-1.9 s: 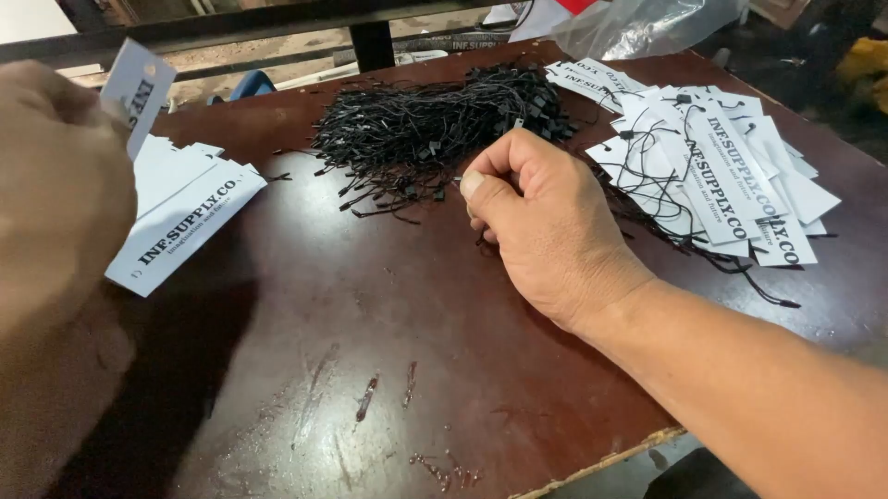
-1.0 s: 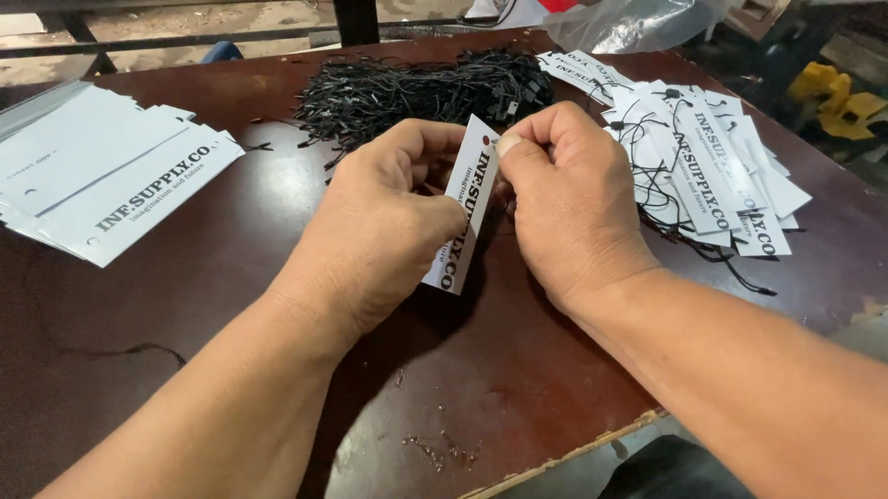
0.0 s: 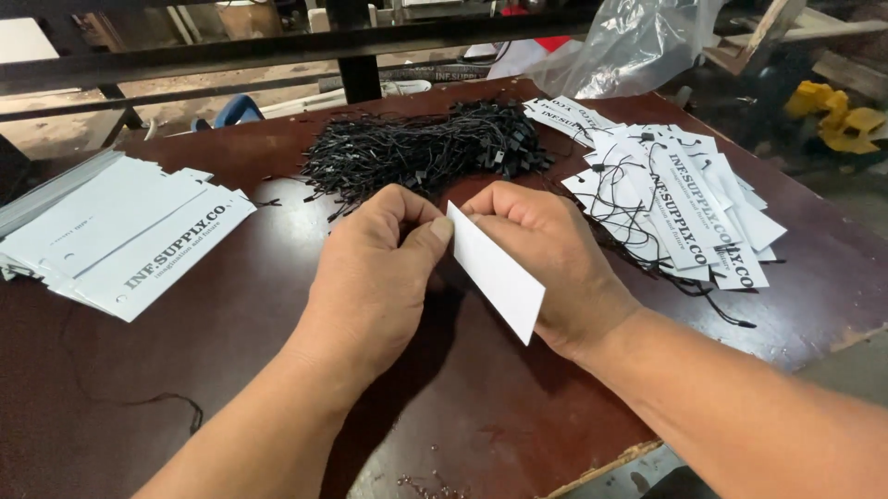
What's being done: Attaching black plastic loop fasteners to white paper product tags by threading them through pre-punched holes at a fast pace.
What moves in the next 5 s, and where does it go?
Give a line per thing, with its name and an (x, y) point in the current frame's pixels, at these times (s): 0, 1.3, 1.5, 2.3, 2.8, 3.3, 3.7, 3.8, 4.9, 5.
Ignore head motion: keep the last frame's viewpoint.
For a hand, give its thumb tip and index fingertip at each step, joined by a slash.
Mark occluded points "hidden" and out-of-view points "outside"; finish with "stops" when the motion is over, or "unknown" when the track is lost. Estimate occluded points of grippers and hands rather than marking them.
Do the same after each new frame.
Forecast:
white paper tag: (495, 270) (480, 257) (475, 266) (480, 244) (537, 207) (565, 183) (644, 128) (660, 125) (672, 182) (672, 182)
black loop fastener string: hidden (453, 194) (452, 212) (432, 217) (486, 166) (507, 182) (545, 157) (548, 158) (630, 161) (630, 161)
left hand: (443, 222)/(438, 248) (431, 205)/(422, 192) (442, 231)/(434, 254) (348, 184)/(357, 203) (330, 185)/(321, 195) (423, 226)/(424, 246) (446, 252)/(459, 260) (448, 250)/(462, 256) (399, 219)/(417, 220) (400, 216)/(417, 214)
right hand: (464, 229)/(454, 248) (493, 215)/(478, 211) (484, 218)/(476, 218) (492, 248)/(488, 231) (556, 193)/(552, 194) (544, 202)/(566, 179) (647, 146)/(623, 130) (663, 134)/(635, 135) (496, 209)/(485, 178) (514, 190)/(499, 178)

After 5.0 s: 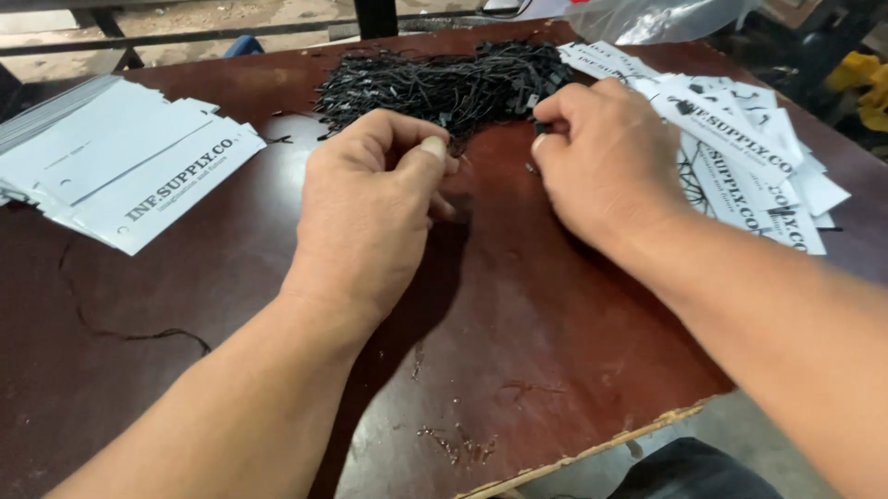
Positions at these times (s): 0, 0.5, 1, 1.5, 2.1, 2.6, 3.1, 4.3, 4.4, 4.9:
black loop fastener string: (538, 132) (545, 150) (553, 170) (551, 173) (577, 206) (500, 207) (497, 192) (495, 196) (494, 184) (483, 192)
left hand: (433, 151)/(451, 150) (470, 179)/(486, 193) (516, 120)/(535, 119) (532, 110)/(543, 87) (386, 58)/(401, 33) (439, 164)/(450, 164) (470, 199)/(480, 186) (462, 195)/(474, 196) (464, 191)/(468, 184) (454, 190)/(472, 177)
right hand: (553, 135)/(536, 122) (526, 151)/(520, 136) (591, 114)/(581, 109) (563, 148)/(581, 179) (612, 135)/(610, 143) (599, 134)/(593, 97) (511, 212)/(509, 213) (491, 225)/(501, 218) (506, 187)/(535, 210) (531, 177)/(523, 131)

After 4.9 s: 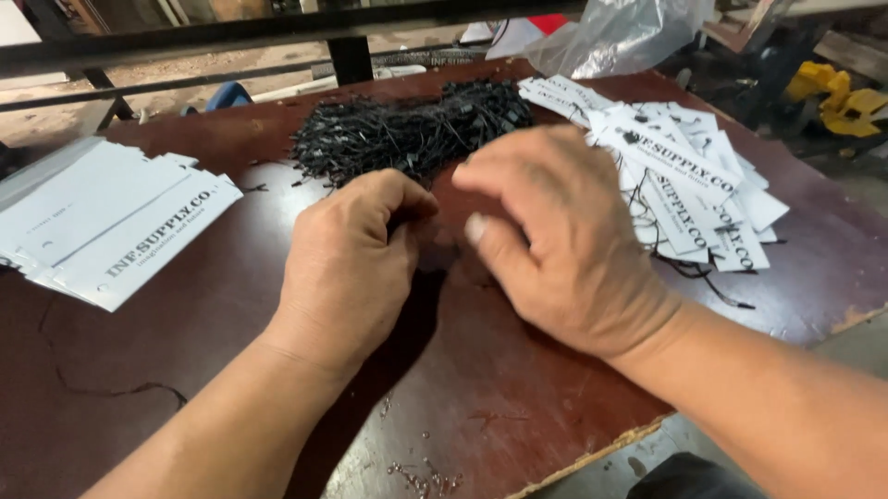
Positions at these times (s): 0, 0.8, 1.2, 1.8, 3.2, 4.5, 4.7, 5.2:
white paper tag: (161, 241) (161, 241) (161, 241) (191, 202) (380, 171) (445, 211) (452, 246) (521, 215)
black loop fastener string: (441, 229) (433, 231) (432, 201) (475, 247) (471, 257) (481, 260) hidden hidden
left hand: (414, 229)/(429, 216) (430, 198)/(405, 190) (417, 212)/(419, 204) (205, 218)/(141, 216) (373, 153)/(350, 152) (436, 218)/(477, 175) (449, 177)/(480, 197) (455, 179)/(448, 205)
right hand: (476, 216)/(466, 175) (427, 232)/(439, 237) (435, 223)/(450, 233) (475, 192)/(476, 205) (466, 193)/(469, 208) (485, 179)/(485, 189) (474, 180)/(476, 195) (484, 200)/(468, 202)

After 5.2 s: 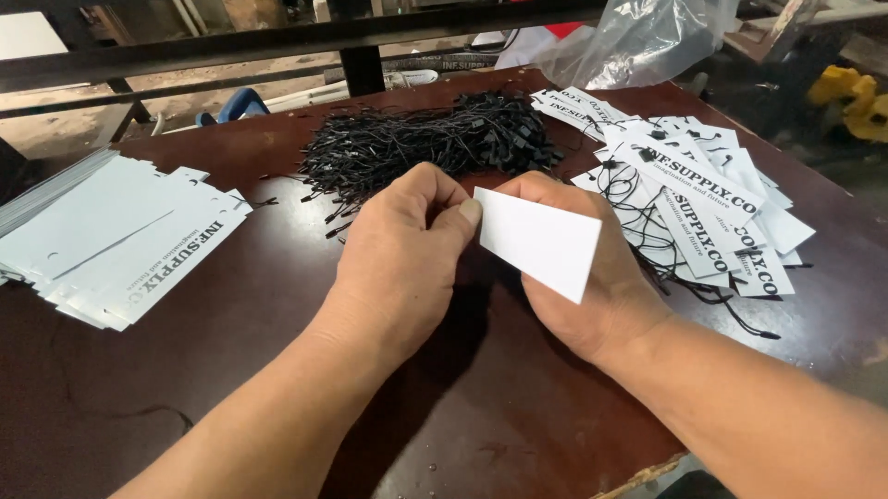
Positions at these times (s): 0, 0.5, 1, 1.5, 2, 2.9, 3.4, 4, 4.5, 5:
white paper tag: (538, 243) (510, 252) (520, 304) (502, 259) (526, 226) (616, 188) (669, 158) stops
black loop fastener string: hidden hidden hidden (424, 185) (496, 182) (559, 155) (639, 154) stops
left hand: (470, 206)/(463, 233) (468, 207)/(461, 221) (468, 216)/(453, 230) (328, 185)/(328, 198) (394, 194)/(373, 227) (395, 222)/(408, 231) (391, 225)/(408, 237) (361, 224)/(376, 221) (407, 245)/(410, 239) (396, 244)/(384, 244)
right hand: (500, 225)/(483, 228) (506, 172)/(517, 250) (498, 237)/(464, 237) (511, 201)/(511, 231) (552, 176)/(548, 201) (632, 164)/(637, 120) (696, 128)/(677, 99) (453, 233)/(410, 206) (450, 234)/(431, 217) (446, 246)/(445, 224)

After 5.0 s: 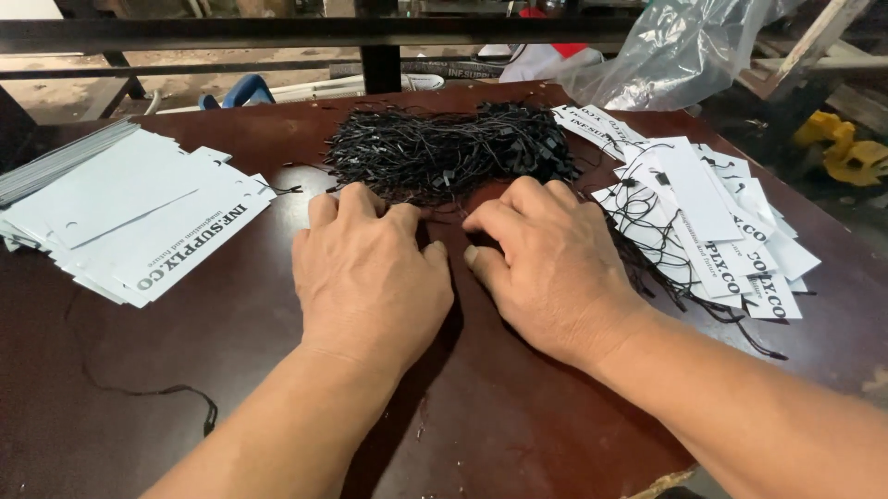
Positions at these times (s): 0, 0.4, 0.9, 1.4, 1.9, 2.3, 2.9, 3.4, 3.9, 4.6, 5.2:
black loop fastener string: (451, 215) (475, 219) (545, 200) (589, 174) (534, 242) (526, 260) (513, 174) (462, 219) (481, 207) stops
left hand: (425, 244)/(410, 243) (430, 246)/(409, 226) (516, 194)/(499, 208) (456, 161)/(462, 172) (465, 172)/(480, 173) (489, 176)/(499, 174) (501, 167)/(508, 167) (444, 204)/(449, 202) (478, 216)/(495, 197) (460, 211)/(477, 197) (462, 207)/(469, 208)
right hand: (476, 250)/(474, 228) (496, 233)/(511, 245) (579, 192)/(581, 212) (736, 200)/(728, 200) (618, 235)/(616, 238) (603, 237)/(590, 227) (519, 200)/(485, 137) (459, 222)/(458, 223) (489, 201)/(485, 211) (486, 216)/(473, 216) (502, 205)/(498, 219)

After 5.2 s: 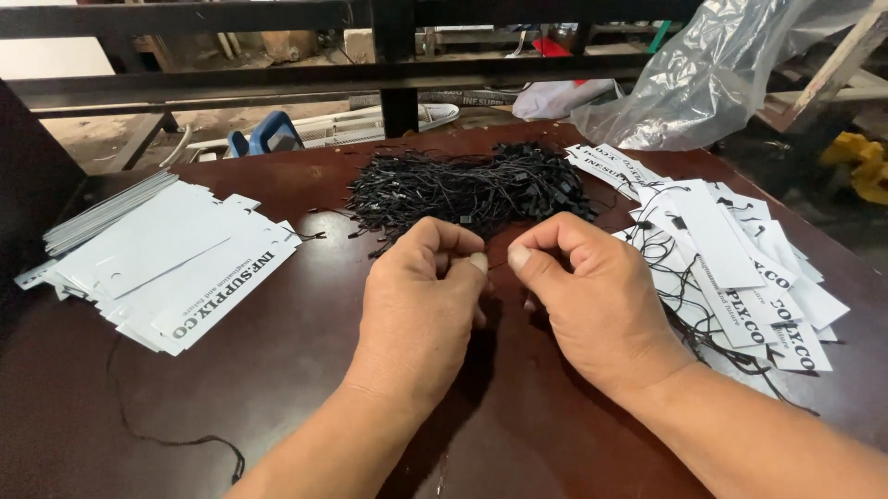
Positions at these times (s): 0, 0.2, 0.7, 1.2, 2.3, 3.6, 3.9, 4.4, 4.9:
white paper tag: (219, 288) (219, 288) (219, 288) (258, 247) (504, 269) (499, 312) (514, 323) (509, 339) (557, 272)
black loop fastener string: (497, 265) (497, 265) (495, 267) (507, 276) (531, 232) hidden hidden hidden (499, 210)
left hand: (477, 261)/(485, 261) (482, 259)/(489, 259) (488, 256)/(489, 235) (249, 272)/(197, 254) (493, 264)/(525, 228) (519, 258)/(530, 256) (506, 254)/(513, 266) (499, 247)/(487, 260) (419, 203)/(413, 211)
right hand: (517, 256)/(513, 270) (550, 234)/(540, 211) (498, 284)/(503, 289) (516, 257)/(517, 274) (544, 238)/(536, 255) (529, 247)/(531, 267) (514, 251)/(515, 269) (518, 252)/(545, 301) (574, 219)/(572, 245)

